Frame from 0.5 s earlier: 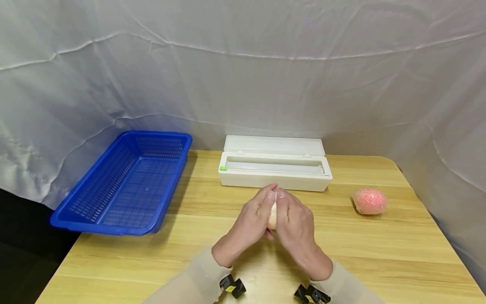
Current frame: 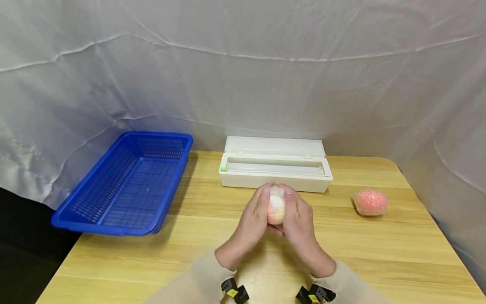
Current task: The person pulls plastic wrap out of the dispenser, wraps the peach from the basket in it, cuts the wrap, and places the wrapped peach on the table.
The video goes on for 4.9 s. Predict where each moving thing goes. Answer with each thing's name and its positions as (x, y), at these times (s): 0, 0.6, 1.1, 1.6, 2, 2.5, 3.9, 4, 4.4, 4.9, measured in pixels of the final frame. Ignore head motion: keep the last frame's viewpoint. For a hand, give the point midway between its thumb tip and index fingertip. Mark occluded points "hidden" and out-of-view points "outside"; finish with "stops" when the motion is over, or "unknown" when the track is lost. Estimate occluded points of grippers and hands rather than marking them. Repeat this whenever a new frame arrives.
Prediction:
plastic-wrapped pink peach: (276, 207) (271, 209) (267, 213) (280, 197) (277, 198) (280, 197) (276, 205) (274, 207) (271, 201) (280, 209)
left hand: (272, 183) (272, 182) (272, 185) (275, 186) (276, 189) (287, 194) (277, 196) (276, 197) (271, 194) (278, 208)
right hand: (284, 188) (277, 191) (270, 198) (290, 181) (287, 178) (293, 182) (278, 187) (276, 189) (272, 199) (282, 209)

